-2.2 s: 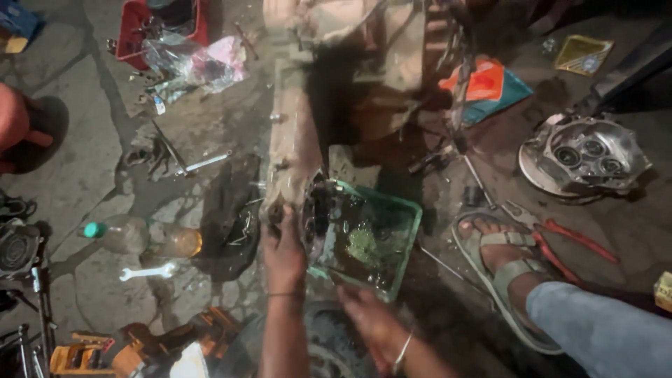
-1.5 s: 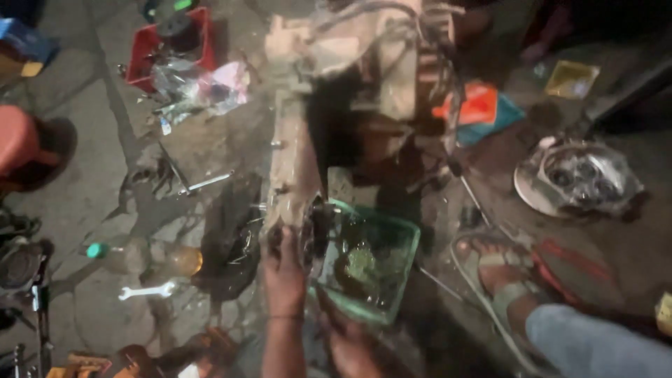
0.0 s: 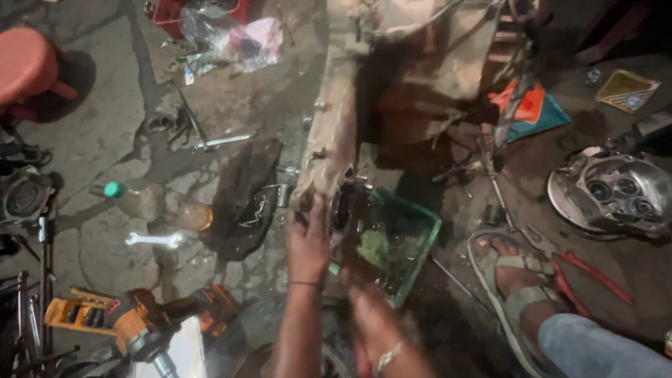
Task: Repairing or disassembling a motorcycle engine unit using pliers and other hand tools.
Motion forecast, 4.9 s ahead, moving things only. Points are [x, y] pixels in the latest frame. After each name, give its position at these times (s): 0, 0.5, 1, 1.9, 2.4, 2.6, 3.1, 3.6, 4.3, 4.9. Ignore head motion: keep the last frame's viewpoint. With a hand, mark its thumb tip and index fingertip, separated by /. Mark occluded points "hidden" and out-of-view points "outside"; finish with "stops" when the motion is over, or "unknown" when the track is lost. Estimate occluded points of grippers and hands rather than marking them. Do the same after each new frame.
red-handled metal scraper: [351, 299] [350, 284] [342, 299] [338, 295] [340, 294] [350, 287] [350, 279] [342, 280] [350, 291] [345, 287]
right hand: [344, 273]/[343, 269] [348, 264]/[337, 275] [343, 287]/[335, 281] [344, 266]/[331, 263] [347, 274]/[340, 273] [349, 271]/[339, 271] [345, 261]/[342, 259] [344, 276]/[335, 265] [347, 268]/[341, 270] [353, 278]/[344, 274]

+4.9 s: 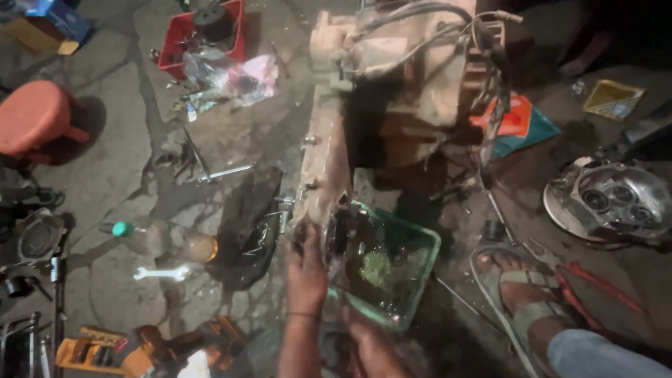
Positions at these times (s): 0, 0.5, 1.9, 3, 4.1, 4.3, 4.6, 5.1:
red-handled metal scraper: [345, 318] [344, 315] [374, 316] [437, 308] [452, 280] [469, 276] [462, 297] [415, 308]
left hand: [312, 233]/[310, 218] [311, 228]/[308, 219] [308, 247]/[307, 232] [292, 240]/[289, 239] [300, 240]/[296, 251] [298, 239]/[290, 247] [301, 237]/[280, 245] [285, 234]/[281, 230]
right hand: [352, 308]/[345, 305] [339, 296]/[330, 307] [374, 291]/[367, 313] [432, 307]/[443, 320] [480, 306]/[440, 279] [496, 288]/[474, 267] [474, 317]/[437, 280] [427, 331]/[411, 297]

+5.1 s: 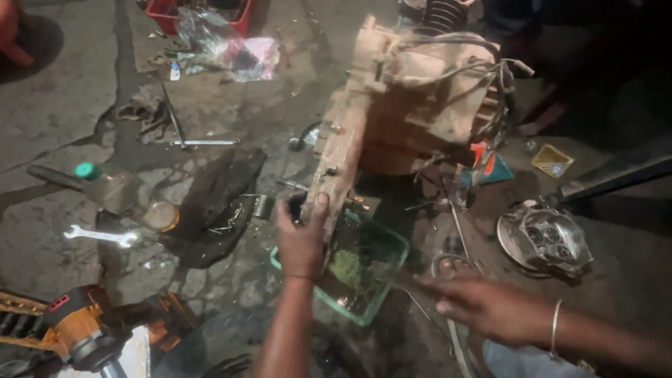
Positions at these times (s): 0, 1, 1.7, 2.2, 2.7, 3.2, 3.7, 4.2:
red-handled metal scraper: [425, 289] [434, 267] [380, 237] [383, 233] [384, 228] [395, 230] [384, 192] [372, 211]
left hand: [324, 197]/[306, 193] [313, 194]/[314, 192] [310, 194]/[311, 190] [317, 202]/[307, 195] [314, 197]/[306, 191] [315, 200]/[307, 189] [313, 205]/[326, 210] [314, 203]/[327, 212]
right hand: [439, 310]/[419, 280] [439, 286]/[434, 265] [387, 245]/[388, 232] [396, 243]/[392, 226] [408, 254]/[387, 219] [401, 249]/[399, 236] [395, 213]/[388, 184] [384, 219]/[380, 199]

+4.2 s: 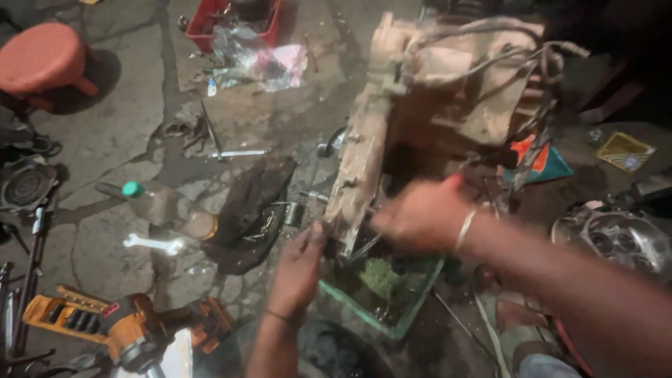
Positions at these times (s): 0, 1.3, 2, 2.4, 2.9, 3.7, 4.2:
red-handled metal scraper: [383, 231] [404, 249] [377, 264] [393, 241] [381, 258] [370, 273] [389, 260]
left hand: [318, 226]/[336, 234] [321, 228]/[326, 228] [317, 227]/[329, 249] [315, 231]/[327, 246] [312, 232]/[324, 233] [314, 228]/[324, 244] [315, 230]/[325, 247]
right hand: [397, 239]/[391, 219] [417, 257]/[414, 247] [387, 267]/[378, 255] [407, 241]/[400, 231] [391, 266]/[383, 256] [381, 278]/[370, 265] [406, 268]/[384, 255]

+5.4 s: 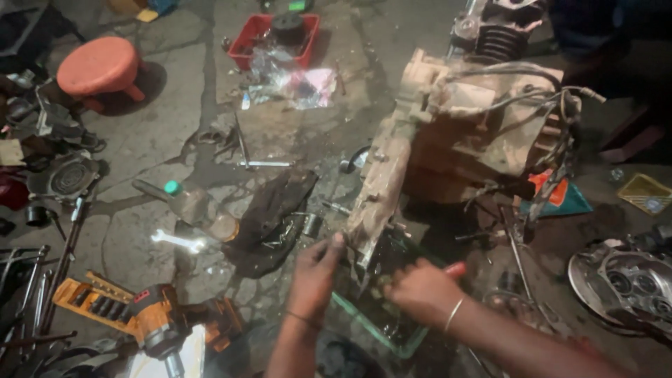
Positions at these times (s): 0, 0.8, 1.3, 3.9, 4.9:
red-handled metal scraper: [392, 286] [403, 338] [401, 336] [382, 330] [391, 299]
left hand: [337, 235]/[346, 245] [388, 238]/[384, 238] [388, 241]/[385, 244] [376, 226]/[373, 222] [375, 226]/[372, 223]
right hand: [402, 293]/[392, 282] [395, 366]/[390, 338] [397, 337]/[397, 324] [378, 367]/[380, 341] [387, 315]/[391, 288]

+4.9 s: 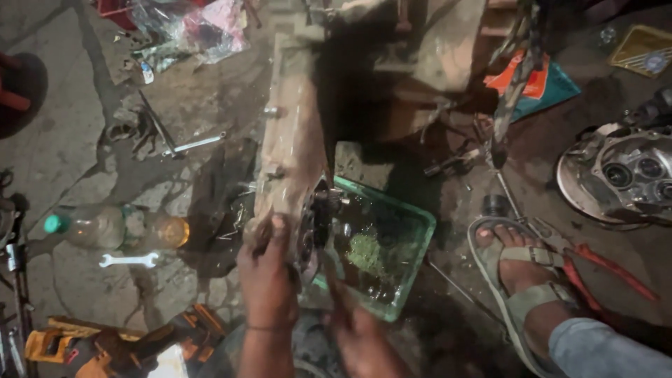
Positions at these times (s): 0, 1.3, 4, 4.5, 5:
red-handled metal scraper: [336, 291] [350, 254] [364, 232] [381, 238] [400, 243]
right hand: [332, 314]/[335, 278] [347, 278]/[349, 243] [384, 248]/[389, 245] unknown

